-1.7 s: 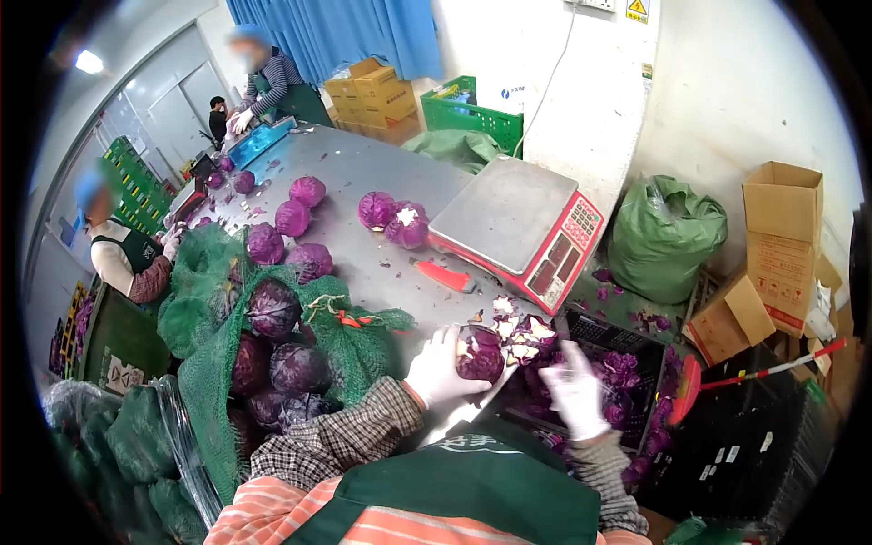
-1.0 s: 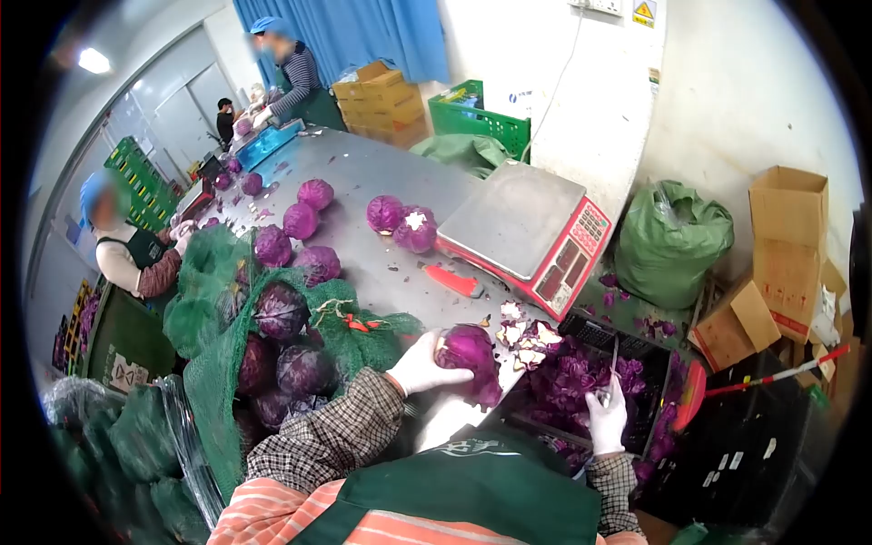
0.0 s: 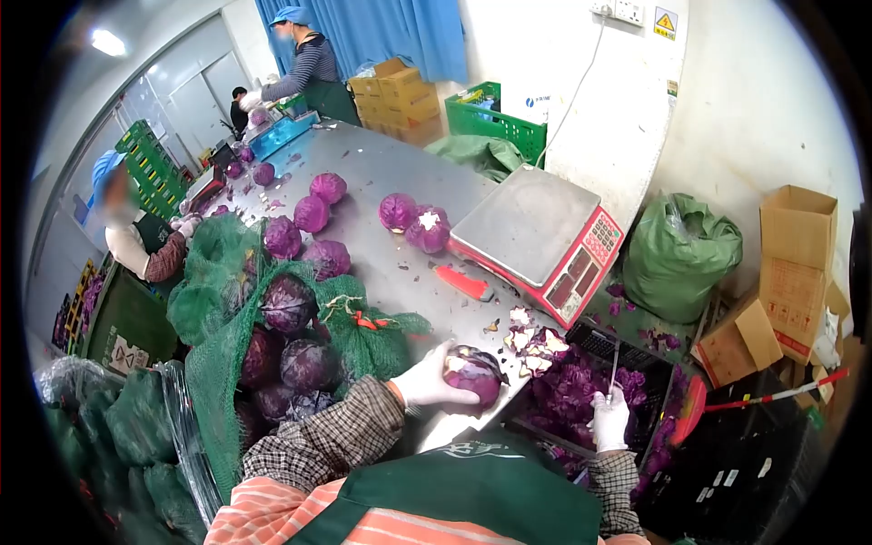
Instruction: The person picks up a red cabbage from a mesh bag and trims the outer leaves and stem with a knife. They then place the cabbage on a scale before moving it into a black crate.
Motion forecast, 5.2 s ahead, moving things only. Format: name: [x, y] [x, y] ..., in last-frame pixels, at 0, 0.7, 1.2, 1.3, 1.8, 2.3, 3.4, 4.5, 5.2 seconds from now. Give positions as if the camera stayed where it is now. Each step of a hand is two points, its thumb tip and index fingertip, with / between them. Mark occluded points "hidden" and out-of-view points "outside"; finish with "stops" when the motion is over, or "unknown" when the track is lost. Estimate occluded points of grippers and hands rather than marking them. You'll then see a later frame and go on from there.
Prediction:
red cabbage: [471, 377] [485, 389] [460, 373] [455, 366] [457, 364] [451, 358] [495, 375] [482, 373] [500, 386]
knife with wooden handle: [613, 372] [534, 364] [522, 364] [516, 350] [450, 352] [464, 345] [565, 355] [548, 347] [570, 359]
left hand: [477, 401]/[452, 339] [481, 423]/[472, 354] [457, 385]/[458, 343] [453, 370]/[452, 335] [455, 364]/[458, 337] [449, 349]/[454, 334] [491, 413]/[470, 338] [472, 405]/[469, 338] [500, 415]/[480, 345]
right hand: [591, 393]/[601, 383] [545, 380]/[546, 376] [512, 385]/[533, 352] [522, 379]/[530, 358] [471, 390]/[480, 368] [488, 369]/[483, 349] [556, 378]/[568, 358] [550, 362]/[544, 374] [572, 392]/[583, 369]

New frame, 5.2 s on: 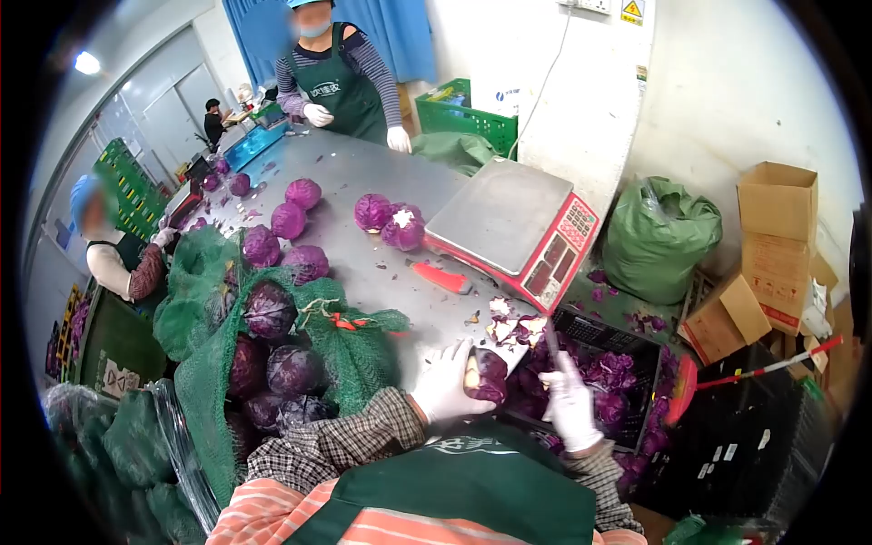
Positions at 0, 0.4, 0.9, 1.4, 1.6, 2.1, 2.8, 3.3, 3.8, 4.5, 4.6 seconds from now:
red cabbage: [484, 376] [494, 379] [492, 377] [475, 368] [484, 371] [486, 371] [466, 378] [472, 384] [489, 362] [463, 354] [454, 356]
knife with wooden handle: [552, 345] [510, 373] [505, 365] [610, 368] [515, 360] [509, 359] [542, 354] [501, 350] [524, 346] [525, 336] [512, 335]
left hand: [487, 405]/[461, 337] [498, 411]/[475, 343] [501, 406]/[476, 345] [482, 399]/[442, 334] [491, 406]/[449, 327] [494, 407]/[464, 340] [459, 416]/[450, 344] [450, 419]/[454, 338] [491, 391]/[474, 325] [457, 374]/[447, 326] [462, 360]/[436, 326]
right hand: [557, 377]/[566, 354] [511, 390]/[521, 363] [504, 378]/[510, 360] [601, 377]/[613, 370] [517, 387]/[526, 365] [500, 383]/[509, 362] [530, 365]/[537, 366] [490, 367]/[487, 358] [501, 361]/[510, 353] [515, 367]/[511, 358] [505, 369]/[501, 360]

